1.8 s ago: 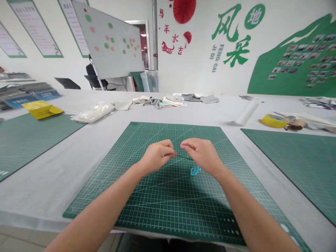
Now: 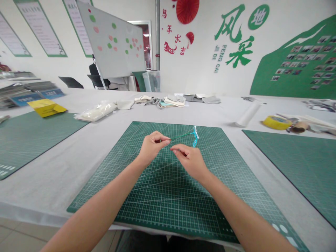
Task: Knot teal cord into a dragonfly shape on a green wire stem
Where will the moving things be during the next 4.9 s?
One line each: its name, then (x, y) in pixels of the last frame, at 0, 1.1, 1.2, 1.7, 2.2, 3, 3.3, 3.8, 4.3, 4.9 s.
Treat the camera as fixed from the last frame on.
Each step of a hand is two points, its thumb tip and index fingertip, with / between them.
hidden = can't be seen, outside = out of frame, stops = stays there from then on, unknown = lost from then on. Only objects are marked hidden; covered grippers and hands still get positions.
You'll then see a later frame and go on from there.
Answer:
teal cord dragonfly on green wire stem: (193, 134) (202, 172) (206, 174) (202, 145) (191, 134) (196, 159) (199, 170) (206, 158) (198, 140) (191, 133)
left hand: (170, 141)/(170, 141) (178, 159)/(182, 161) (179, 160)/(182, 161) (175, 148)/(175, 147) (168, 141)/(170, 141) (175, 152)/(178, 154) (176, 158)/(180, 160) (177, 154)/(179, 154) (173, 146)/(176, 144) (170, 143)/(172, 141)
right hand: (175, 150)/(169, 150) (183, 147)/(182, 149) (184, 147)/(183, 149) (177, 150)/(178, 153) (173, 154)/(173, 157) (184, 145)/(179, 146) (184, 146)/(183, 150) (180, 151)/(181, 153) (175, 155)/(176, 158) (184, 152)/(186, 157)

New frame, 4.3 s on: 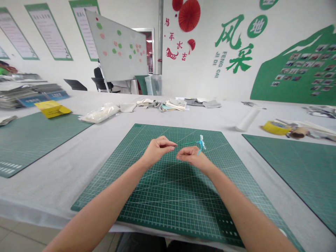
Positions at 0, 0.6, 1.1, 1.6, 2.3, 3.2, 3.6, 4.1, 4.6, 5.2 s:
teal cord dragonfly on green wire stem: (198, 143) (192, 137) (193, 136) (194, 136) (194, 141) (180, 155) (204, 148) (199, 139) (187, 125) (186, 123)
left hand: (175, 148)/(177, 146) (172, 145)/(174, 144) (172, 145)/(174, 144) (172, 145)/(174, 144) (171, 146)/(174, 145) (178, 155)/(181, 157) (182, 157)/(183, 157) (183, 154)/(179, 157) (179, 148)/(178, 148) (177, 145)/(179, 143)
right hand: (176, 157)/(177, 160) (184, 154)/(187, 160) unknown

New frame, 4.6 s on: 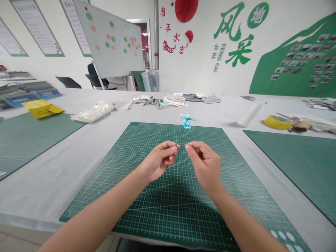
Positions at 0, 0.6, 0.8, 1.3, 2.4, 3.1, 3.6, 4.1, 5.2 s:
teal cord dragonfly on green wire stem: (185, 123) (184, 121) (181, 120) (174, 120) (181, 129) (170, 129) (172, 127) (176, 127) (173, 128)
left hand: (177, 149)/(176, 148) (175, 146)/(178, 143) (173, 143)/(175, 144) (172, 142)/(171, 145) (176, 147)/(175, 151) (174, 143)/(174, 148) stops
right hand: (189, 147)/(186, 149) (187, 150)/(185, 153) (186, 149)/(184, 153) (187, 145)/(187, 149) (181, 151)/(180, 157) (193, 149)/(191, 155) (201, 148)/(199, 154) (199, 144)/(194, 132) (188, 149)/(191, 155)

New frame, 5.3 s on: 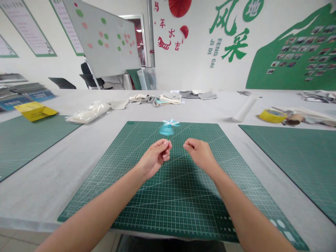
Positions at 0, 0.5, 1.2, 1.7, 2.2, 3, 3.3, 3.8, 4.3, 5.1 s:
teal cord dragonfly on green wire stem: (169, 127) (167, 127) (166, 126) (166, 124) (169, 126) (172, 127) (166, 128) (168, 126) (162, 124) (169, 127)
right hand: (186, 145)/(188, 151) (193, 144)/(194, 150) (204, 143)/(202, 148) (208, 137)/(205, 136) (168, 150)/(165, 145) (178, 146)/(181, 150) (184, 145)/(185, 149) (194, 143)/(194, 149) (200, 141)/(197, 143) (175, 145)/(177, 151)

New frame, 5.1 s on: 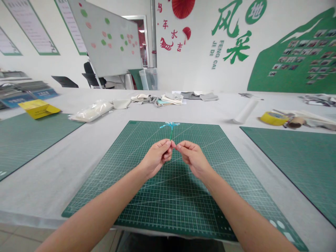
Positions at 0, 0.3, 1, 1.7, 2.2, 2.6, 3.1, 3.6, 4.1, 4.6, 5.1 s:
teal cord dragonfly on green wire stem: (171, 127) (170, 128) (167, 126) (165, 125) (170, 127) (170, 127) (166, 126) (164, 125) (172, 130) stops
left hand: (172, 141)/(175, 147) (171, 141)/(174, 146) (169, 139)/(171, 145) (168, 138)/(170, 144) (171, 141)/(174, 147) (170, 140)/(172, 145) (168, 139)/(171, 144) (167, 138)/(170, 142) (172, 142)/(172, 149) (172, 142)/(174, 146) (171, 141)/(173, 146)
right hand: (177, 145)/(179, 150) (179, 144)/(181, 150) (196, 141)/(195, 146) (208, 138)/(206, 129) (177, 145)/(179, 148) (182, 142)/(184, 146) (195, 140)/(195, 144) (207, 138)/(206, 142) (176, 144)/(171, 138) (174, 146)/(177, 151) (179, 145)/(181, 151)

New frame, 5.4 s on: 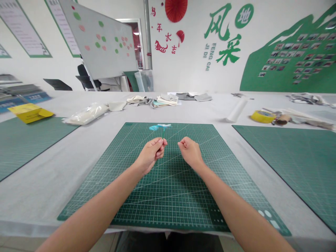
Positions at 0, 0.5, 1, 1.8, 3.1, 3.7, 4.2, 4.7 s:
teal cord dragonfly on green wire stem: (163, 127) (161, 127) (162, 127) (172, 133) (169, 131) (172, 131) stops
left hand: (164, 140)/(167, 144) (162, 138)/(166, 143) (163, 138)/(165, 143) (167, 146)/(173, 140) (167, 143)/(168, 144) (165, 142)/(165, 141) stops
right hand: (180, 142)/(182, 148) (190, 142)/(190, 146) (190, 135)/(187, 131) (171, 145)/(171, 149) (170, 147)/(169, 150) (171, 145)/(170, 149) stops

